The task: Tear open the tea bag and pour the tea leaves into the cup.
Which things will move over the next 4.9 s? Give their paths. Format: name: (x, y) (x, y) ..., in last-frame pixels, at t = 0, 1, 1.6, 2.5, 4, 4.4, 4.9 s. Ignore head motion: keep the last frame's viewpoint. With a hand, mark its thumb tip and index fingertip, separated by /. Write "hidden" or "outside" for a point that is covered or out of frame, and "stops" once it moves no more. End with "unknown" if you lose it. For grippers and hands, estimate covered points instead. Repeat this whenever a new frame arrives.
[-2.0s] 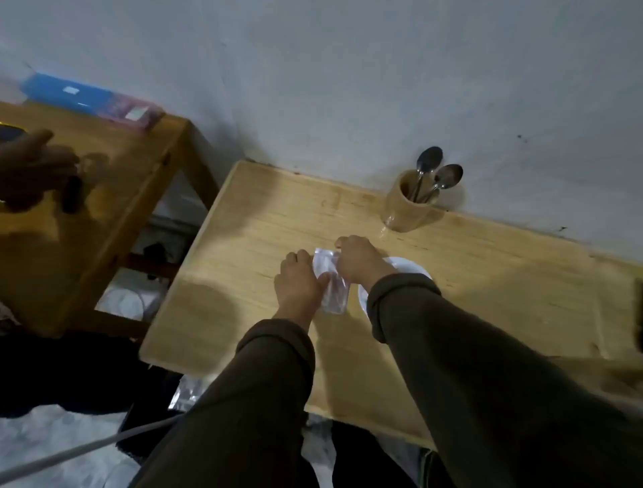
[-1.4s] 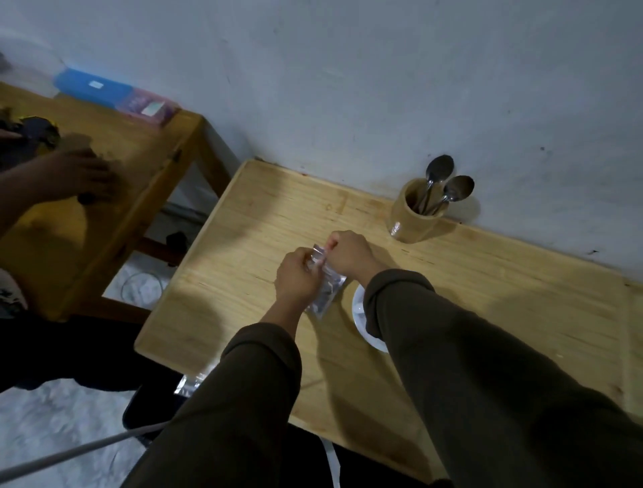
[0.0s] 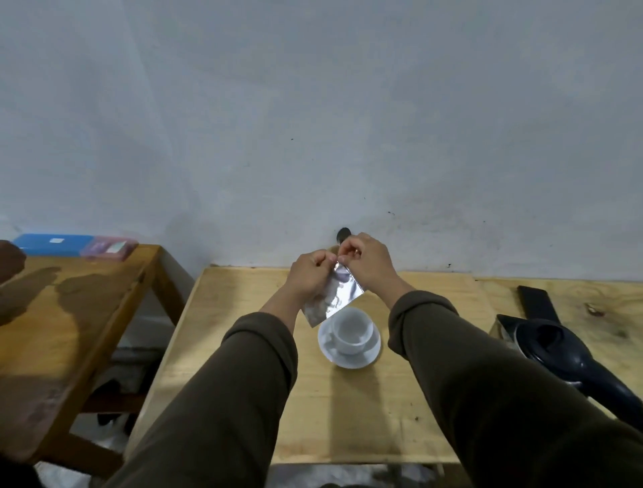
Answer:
silver foil tea sachet: (333, 294) (343, 307) (344, 312) (354, 294) (341, 307) (346, 322) (348, 331)
left hand: (332, 258)/(339, 268) (333, 281)/(340, 290) (336, 279)/(341, 289) (351, 272)/(354, 273) (334, 271)/(341, 280) (335, 288)/(340, 297) (342, 315)/(331, 326)
right hand: (340, 259)/(339, 258) (367, 303)/(369, 306) (365, 292)/(361, 289) (358, 274)/(359, 271) (363, 298)/(362, 297) (372, 314)/(373, 316) (360, 341)/(350, 323)

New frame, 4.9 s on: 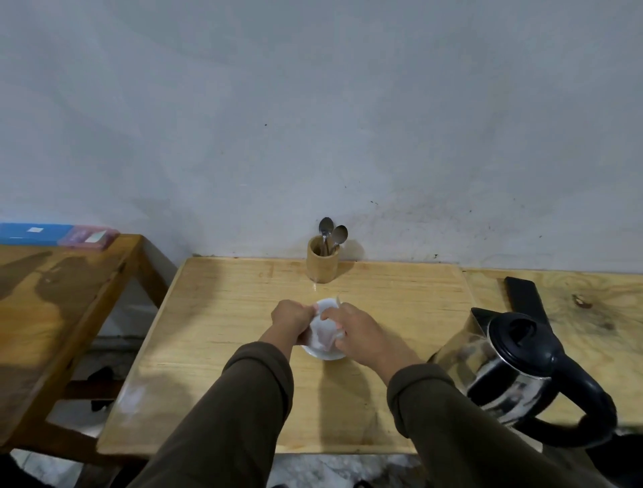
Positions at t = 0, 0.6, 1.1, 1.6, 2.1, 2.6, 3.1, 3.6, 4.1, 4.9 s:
silver foil tea sachet: (323, 324) (327, 310) (327, 303) (322, 301) (323, 297) (323, 299) (325, 303) (332, 297) (284, 299) (271, 327)
left hand: (318, 307)/(308, 318) (302, 282)/(312, 303) (308, 282)/(315, 301) (305, 279)/(318, 299) (299, 276)/(314, 294) (300, 277)/(316, 298) (295, 277)/(313, 301) (312, 308)/(313, 305) (263, 307)/(265, 303) (267, 343)/(262, 335)
right hand: (333, 335)/(324, 316) (339, 311)/(352, 318) (338, 307)/(352, 311) (334, 305)/(339, 310) (337, 299)/(341, 307) (332, 301)/(342, 309) (337, 302)/(343, 303) (350, 309)/(333, 286) (298, 311)/(290, 307) (278, 330)/(275, 340)

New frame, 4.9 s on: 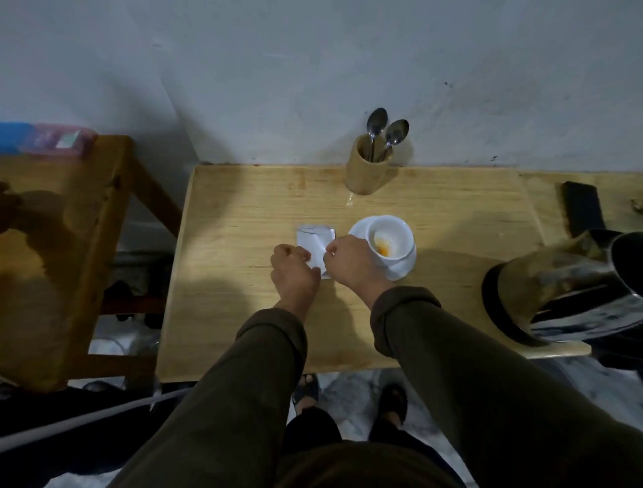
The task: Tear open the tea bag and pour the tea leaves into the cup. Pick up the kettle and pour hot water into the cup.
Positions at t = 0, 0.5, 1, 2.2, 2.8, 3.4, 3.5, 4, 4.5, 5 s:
steel and black electric kettle: (568, 292) (568, 292) (535, 272) (484, 243) (473, 251) (481, 252) (482, 252) (490, 255) (490, 254) (497, 258)
left hand: (316, 267)/(307, 257) (368, 292)/(345, 281) (455, 345)/(423, 327) (375, 270)/(371, 290) (361, 241)/(359, 258) stops
right hand: (334, 255)/(332, 267) (438, 240)/(423, 227) outside (626, 239)/(618, 223) (559, 219)/(551, 200) (544, 206)/(542, 193) (544, 206)/(542, 192) (548, 206)/(549, 191) (547, 200)/(546, 186) (556, 201)/(551, 192)

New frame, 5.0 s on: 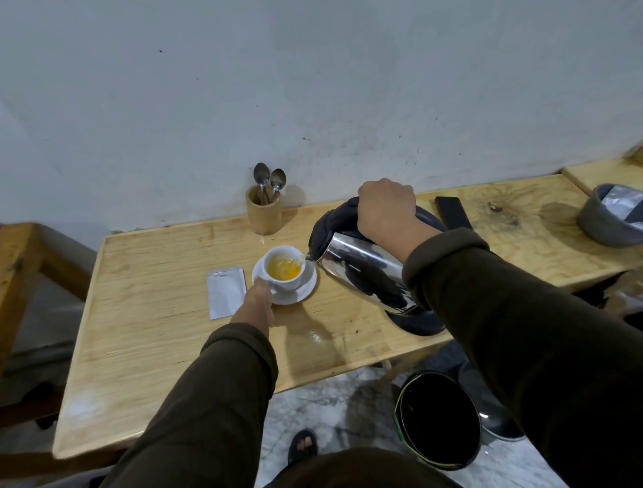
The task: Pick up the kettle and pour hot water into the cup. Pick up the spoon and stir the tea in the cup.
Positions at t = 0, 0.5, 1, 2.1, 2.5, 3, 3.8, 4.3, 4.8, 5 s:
steel and black electric kettle: (366, 260) (379, 257) (453, 263) (496, 295) (514, 305) (426, 239) stops
metal spoon: (273, 195) (273, 195) (273, 195) (273, 195) (273, 195) (273, 195) (275, 194) (277, 172) (308, 217) (311, 246)
left hand: (264, 272)/(266, 290) (263, 283)/(266, 299) (327, 325)/(328, 327) (364, 352)/(350, 325) (353, 320)/(335, 313) (269, 280)/(265, 299) (258, 277)/(270, 287) (258, 276)/(263, 288) (260, 276)/(267, 292) (262, 275)/(268, 292)
right hand: (367, 204)/(367, 199) (390, 206)/(388, 194) (484, 250)/(479, 236) (499, 292)/(502, 284) (475, 259)/(483, 236) (327, 226)/(325, 231) (281, 180)/(284, 179) (282, 146)/(280, 151) (288, 181)/(284, 180) (289, 242)/(290, 237)

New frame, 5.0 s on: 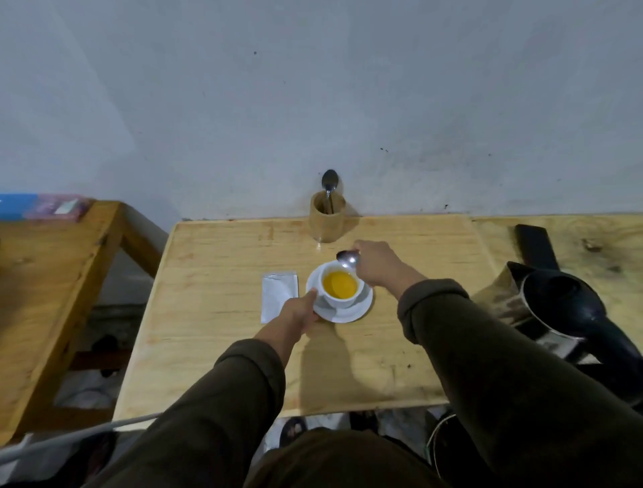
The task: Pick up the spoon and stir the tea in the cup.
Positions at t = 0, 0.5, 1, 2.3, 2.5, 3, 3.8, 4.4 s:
metal spoon: (372, 267) (359, 279) (360, 269) (343, 269) (348, 266) (349, 266) (337, 267) (343, 272)
right hand: (352, 261)/(352, 255) (357, 273)/(356, 264) (364, 255)/(366, 251) (351, 259)/(341, 264) (355, 254)/(345, 259) (353, 253)/(345, 258) (344, 259)/(336, 264) (349, 260)/(340, 266)

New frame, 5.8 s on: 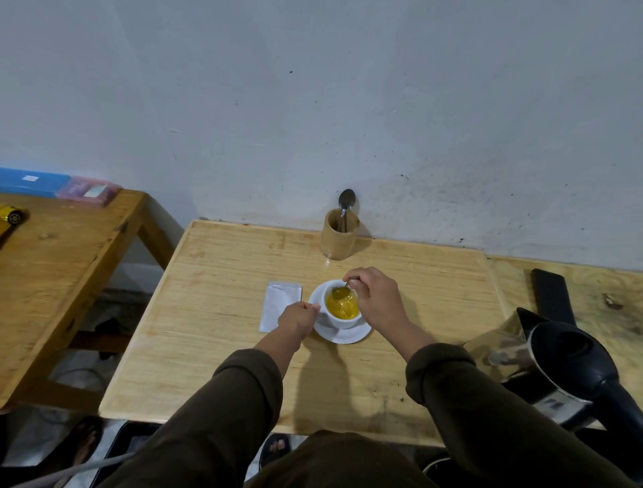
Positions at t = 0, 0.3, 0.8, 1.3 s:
metal spoon: (349, 285) (347, 296) (374, 324) (377, 352)
left hand: (316, 303)/(315, 314) (317, 302)/(317, 315) (313, 303)/(315, 309) (317, 322)/(305, 314)
right hand: (356, 279)/(346, 279) (349, 287)/(343, 288) (390, 324)/(385, 335) (380, 389)/(383, 385)

